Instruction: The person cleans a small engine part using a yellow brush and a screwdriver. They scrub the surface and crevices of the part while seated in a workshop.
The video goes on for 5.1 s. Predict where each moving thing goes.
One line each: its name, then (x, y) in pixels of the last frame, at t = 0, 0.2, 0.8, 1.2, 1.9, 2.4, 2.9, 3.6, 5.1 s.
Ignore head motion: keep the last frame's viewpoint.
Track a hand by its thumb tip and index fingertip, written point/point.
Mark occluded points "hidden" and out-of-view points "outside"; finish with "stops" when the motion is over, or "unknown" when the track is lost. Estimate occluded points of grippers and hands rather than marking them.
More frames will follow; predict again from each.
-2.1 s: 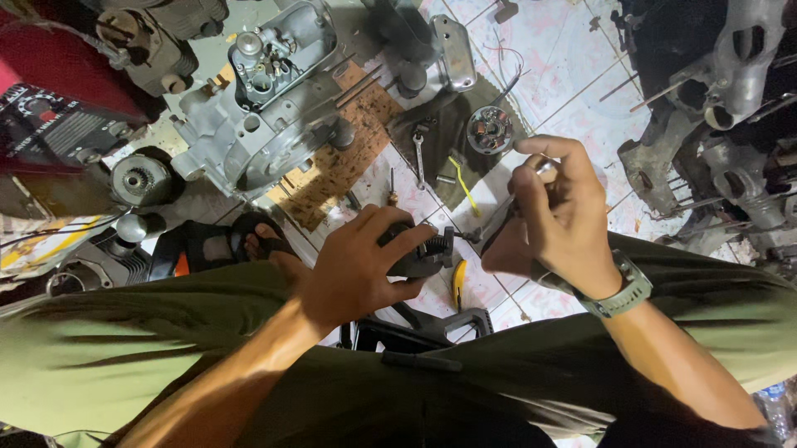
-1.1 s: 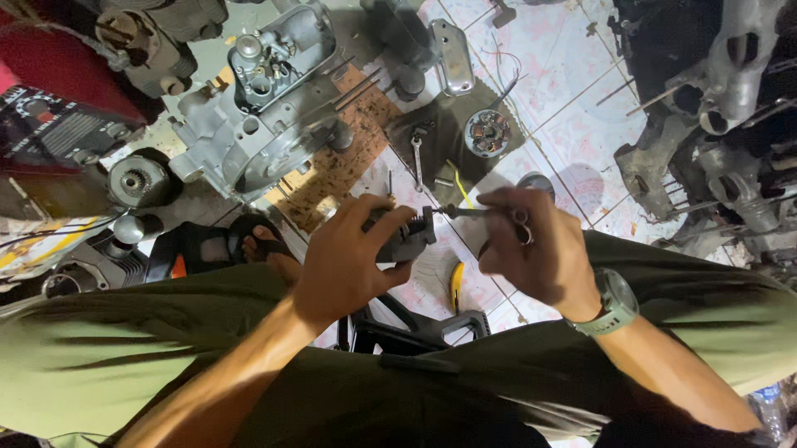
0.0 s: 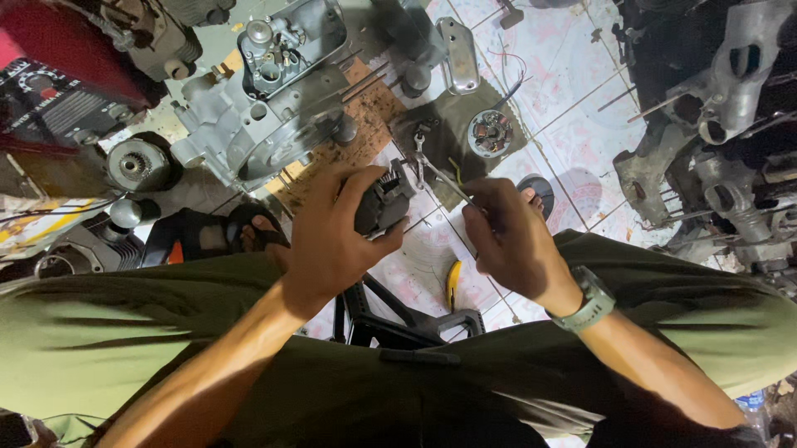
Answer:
small dark engine part with spring: (384, 204) (390, 209) (422, 243) (409, 227) (404, 225) (422, 252) (398, 219) (390, 213) (420, 244)
silver combination wrench: (455, 187) (461, 196) (506, 203) (477, 186) (469, 211) (500, 216) (461, 193) (450, 198) (500, 208)
left hand: (400, 216)/(384, 161) (406, 224)/(391, 169) (421, 260)/(436, 220) (421, 252)/(417, 199) (416, 241)/(409, 193) (424, 269)/(440, 231) (414, 238)/(404, 185) (416, 227)/(388, 171) (425, 264)/(433, 220)
right hand: (466, 211)/(463, 190) (472, 223)/(468, 198) (517, 186)/(524, 147) (499, 174)/(492, 183) (482, 238)/(470, 215) (508, 175)/(501, 158) (478, 194)/(470, 206) (466, 214)/(455, 197) (519, 190)/(519, 167)

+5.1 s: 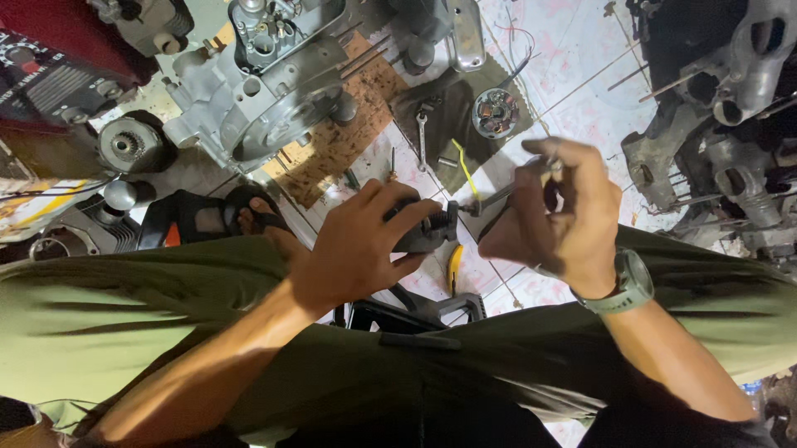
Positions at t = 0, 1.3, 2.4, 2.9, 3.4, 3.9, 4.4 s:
small dark engine part with spring: (423, 229) (400, 205) (405, 209) (395, 201) (425, 229) (419, 218) (407, 206)
silver combination wrench: (508, 192) (472, 192) (463, 192) (466, 190) (506, 190) (483, 177) (465, 185)
left hand: (428, 249)/(437, 204) (421, 222)/(410, 164) (427, 229)/(420, 172) (414, 214)/(403, 162) (429, 253)/(441, 204) (432, 240)/(430, 186) (430, 227)/(417, 171)
right hand: (528, 172)/(529, 147) (473, 208)/(476, 184) (467, 208)/(470, 219) (478, 213)/(473, 193) (514, 167)/(515, 129) (504, 160)/(496, 180) (465, 208)/(470, 209)

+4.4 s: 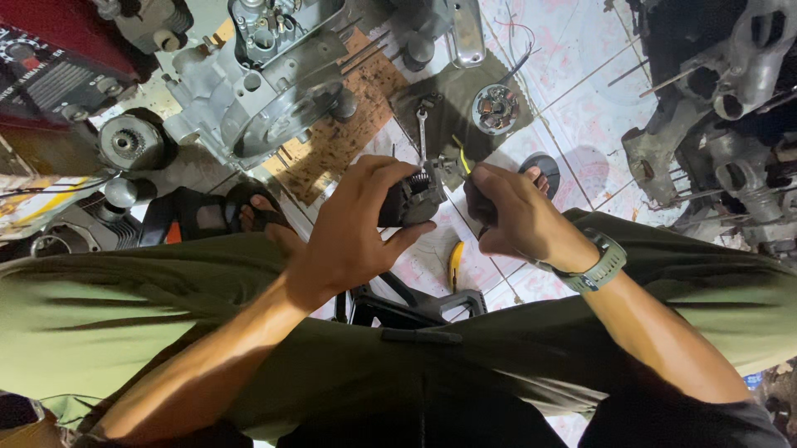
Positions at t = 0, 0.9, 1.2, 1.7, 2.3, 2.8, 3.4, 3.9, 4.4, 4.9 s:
small dark engine part with spring: (408, 199) (400, 198) (409, 205) (428, 227) (393, 191) (420, 216) (407, 203) (401, 196) (412, 208) (427, 224)
silver combination wrench: (466, 178) (467, 180) (474, 193) (496, 194) (458, 176) (492, 190) (468, 180) (459, 177) (484, 195) (499, 177)
left hand: (431, 220)/(418, 164) (425, 213)/(405, 155) (421, 224)/(418, 173) (430, 251)/(444, 205) (415, 205)/(397, 148) (424, 236)/(432, 192) (424, 219)/(417, 167) (424, 212)/(408, 158) (421, 227)/(420, 178) (431, 249)/(438, 205)
right hand: (466, 201)/(470, 202) (469, 194)/(468, 169) (470, 205)/(479, 189) (501, 163)/(500, 145) (468, 203)/(456, 171) (496, 183)/(503, 162) (476, 165)/(467, 197) (461, 195)/(459, 192) (475, 200)/(496, 185) (500, 160)/(511, 123)

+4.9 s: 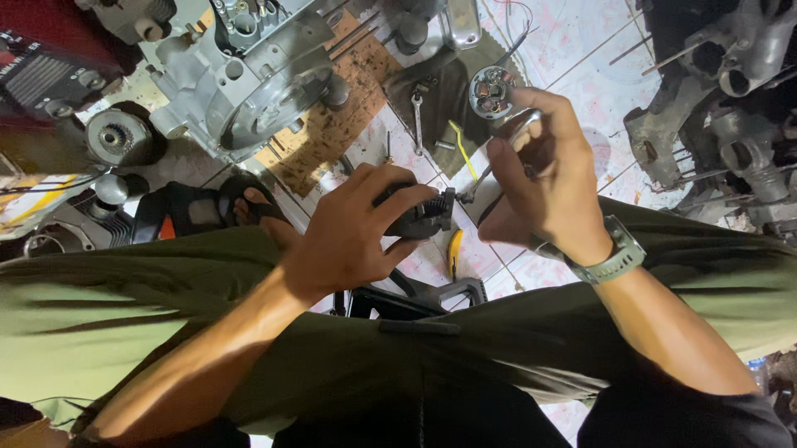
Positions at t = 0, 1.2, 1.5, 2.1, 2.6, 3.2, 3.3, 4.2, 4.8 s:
small dark engine part with spring: (420, 213) (405, 197) (416, 209) (424, 217) (384, 181) (409, 206) (414, 214) (417, 224) (419, 224)
silver combination wrench: (493, 162) (479, 183) (483, 178) (495, 166) (451, 163) (478, 190) (484, 189) (485, 190) (489, 185)
left hand: (425, 239)/(430, 193) (410, 220)/(410, 169) (418, 230)/(425, 190) (426, 243)/(434, 195) (408, 200)/(387, 150) (405, 229)/(415, 187) (405, 240)/(419, 194) (408, 252)/(426, 207) (407, 249)/(427, 206)
right hand: (494, 143)/(506, 104) (472, 192)/(497, 176) (488, 173)/(513, 158) (488, 153)/(492, 115) (455, 183)/(457, 170) (475, 185)/(483, 181) (470, 195)/(483, 187) (468, 175)/(501, 197) (459, 181)/(495, 195)

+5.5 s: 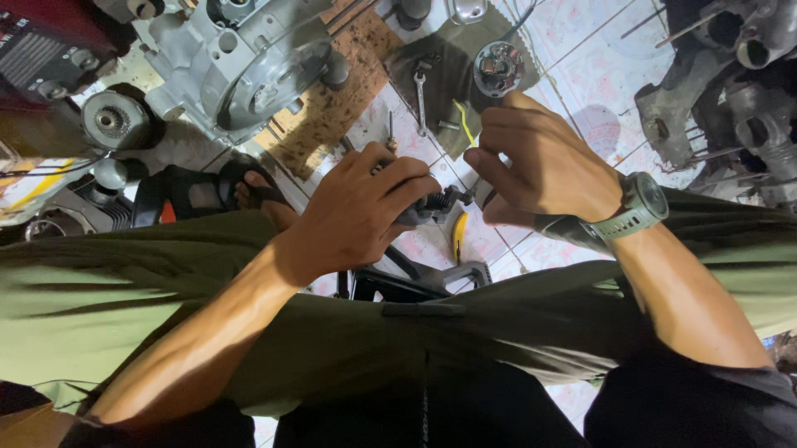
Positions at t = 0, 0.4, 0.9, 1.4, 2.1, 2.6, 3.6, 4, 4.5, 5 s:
small dark engine part with spring: (425, 204) (426, 205) (426, 207) (422, 199) (420, 191) (409, 173) (401, 164) (397, 154) (398, 163) (409, 166)
silver combination wrench: (494, 165) (494, 166) (495, 167) (490, 166) (484, 161) (457, 128) (435, 150) (447, 123) (494, 148) (494, 172)
left hand: (412, 221)/(435, 185) (409, 222)/(437, 185) (413, 219)/(441, 185) (410, 202)/(435, 183) (409, 182)/(435, 171) (401, 192)/(418, 155) (402, 194)/(406, 146) (403, 183)/(407, 131) (409, 190)/(413, 135) (421, 195)/(426, 137)
right hand: (466, 155)/(505, 173) (468, 156)/(509, 173) (468, 157)/(508, 175) (465, 155)/(504, 169) (466, 140)/(505, 158) (463, 126)/(486, 134) (431, 188)/(437, 173) (435, 131)/(445, 119) (475, 160)/(485, 138) (473, 176)/(474, 163)

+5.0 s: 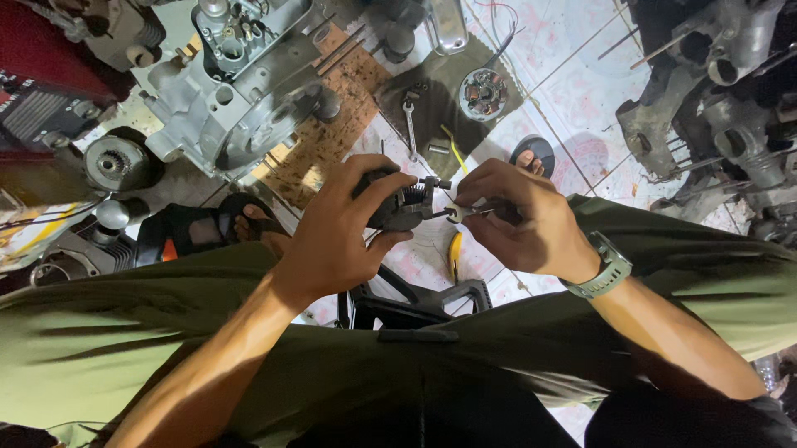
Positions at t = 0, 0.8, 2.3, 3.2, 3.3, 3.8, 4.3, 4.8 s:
small dark engine part with spring: (401, 204) (397, 205) (388, 198) (378, 189) (380, 191) (384, 197) stops
silver combination wrench: (481, 209) (475, 209) (493, 163) (472, 146) (469, 153) (477, 177) stops
left hand: (414, 231)/(415, 177) (413, 231)/(412, 175) (409, 220)/(397, 164) (406, 211)/(379, 157) (406, 212)/(382, 157) (410, 220)/(391, 166) stops
right hand: (461, 213)/(462, 201) (457, 214)/(457, 202) (496, 160)/(483, 158) (473, 170)/(475, 148) (466, 181)/(466, 154) (459, 194)/(460, 171) (463, 183)/(453, 168) (460, 189)/(452, 173)

